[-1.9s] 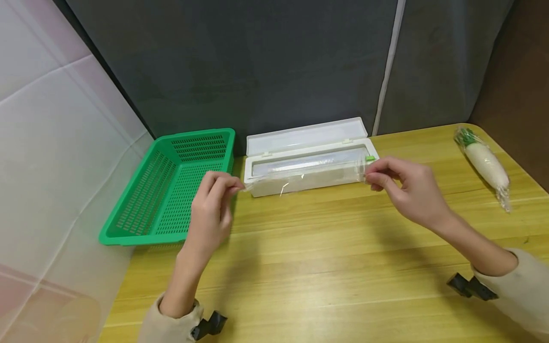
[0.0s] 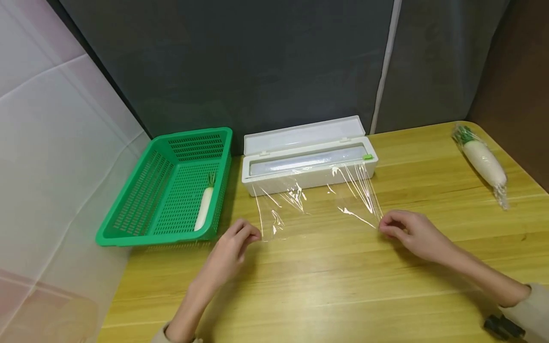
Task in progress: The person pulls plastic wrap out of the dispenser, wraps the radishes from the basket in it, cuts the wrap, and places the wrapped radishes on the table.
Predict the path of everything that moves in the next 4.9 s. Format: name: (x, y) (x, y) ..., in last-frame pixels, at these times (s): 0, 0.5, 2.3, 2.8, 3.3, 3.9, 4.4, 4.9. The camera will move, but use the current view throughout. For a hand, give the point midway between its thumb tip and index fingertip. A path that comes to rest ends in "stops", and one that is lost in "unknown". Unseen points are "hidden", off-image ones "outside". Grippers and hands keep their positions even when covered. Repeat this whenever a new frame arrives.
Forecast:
clear plastic wrap sheet: (316, 204) (315, 210) (316, 214) stops
left hand: (247, 238) (248, 248) (250, 254) (254, 253) (254, 250) (247, 234) (229, 211) (205, 193)
right hand: (368, 230) (367, 237) (363, 241) (362, 234) stops

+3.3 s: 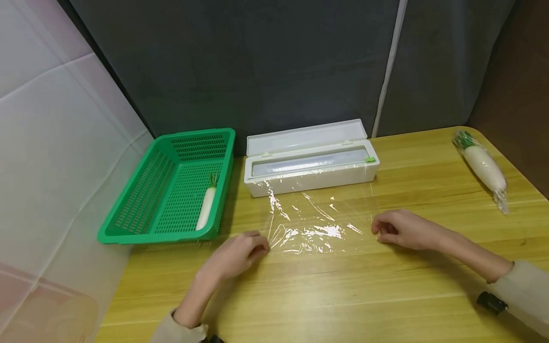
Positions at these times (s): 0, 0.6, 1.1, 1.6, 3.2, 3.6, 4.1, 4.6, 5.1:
left hand: (255, 250) (248, 234) (232, 210) (208, 192) (201, 186) (202, 187) (203, 194) (202, 203) (198, 189)

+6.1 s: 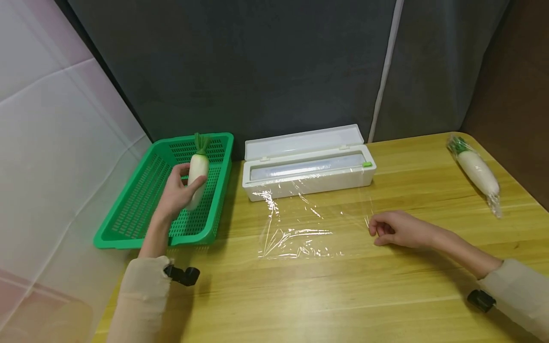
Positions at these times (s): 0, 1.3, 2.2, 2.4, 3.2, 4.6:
white radish with green top: (197, 177) (229, 166) (278, 180) (287, 186) (315, 204) (315, 216)
left hand: (188, 169) (221, 165) (268, 182) (278, 187) (304, 205) (301, 214)

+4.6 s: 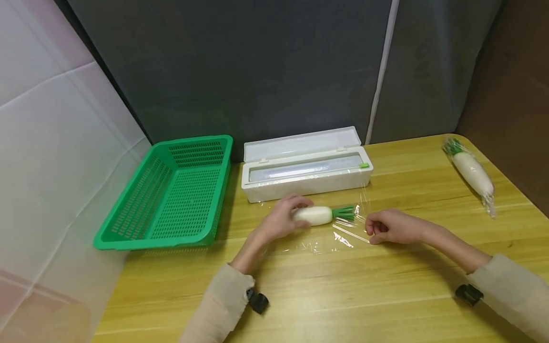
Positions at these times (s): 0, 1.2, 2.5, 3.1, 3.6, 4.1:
clear plastic wrap sheet: (317, 227) (314, 227) (315, 227) (315, 222) (314, 213) (313, 208)
left hand: (299, 215) (265, 216) (252, 259) (247, 250) (242, 238) (244, 225)
right hand: (356, 238) (358, 239) (363, 247) (363, 236) (366, 222) (366, 211)

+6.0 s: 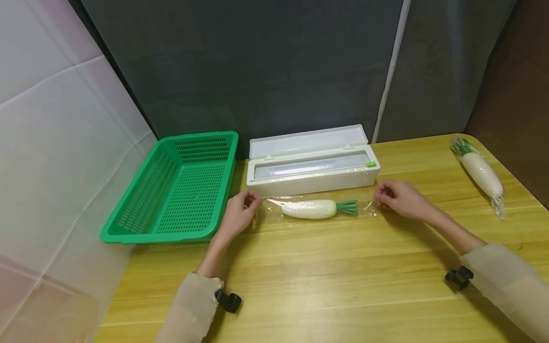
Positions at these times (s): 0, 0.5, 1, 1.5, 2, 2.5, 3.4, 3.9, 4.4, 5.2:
left hand: (250, 199) (250, 200) (251, 208) (252, 210) (252, 207) (250, 199) (267, 184) (287, 178) (308, 175) (336, 173)
right hand: (363, 197) (362, 200) (359, 207) (358, 208) (361, 204) (366, 197) (373, 166) (362, 165) (355, 165) (352, 166)

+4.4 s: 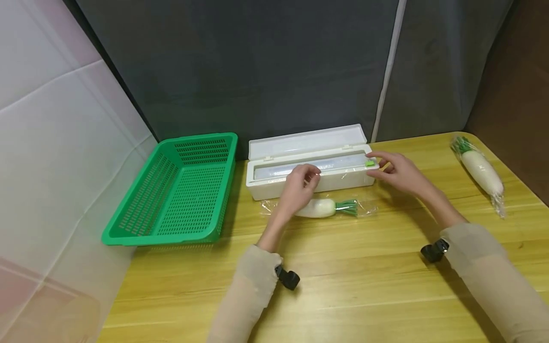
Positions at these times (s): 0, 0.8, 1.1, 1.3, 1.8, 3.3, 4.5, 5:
green slide cutter: (371, 163) (371, 163) (371, 163) (371, 163) (369, 165) (363, 166) (357, 167) (354, 168)
left hand: (307, 175) (335, 173) (342, 170) (349, 166) (356, 163) (349, 164) (344, 165) (341, 166)

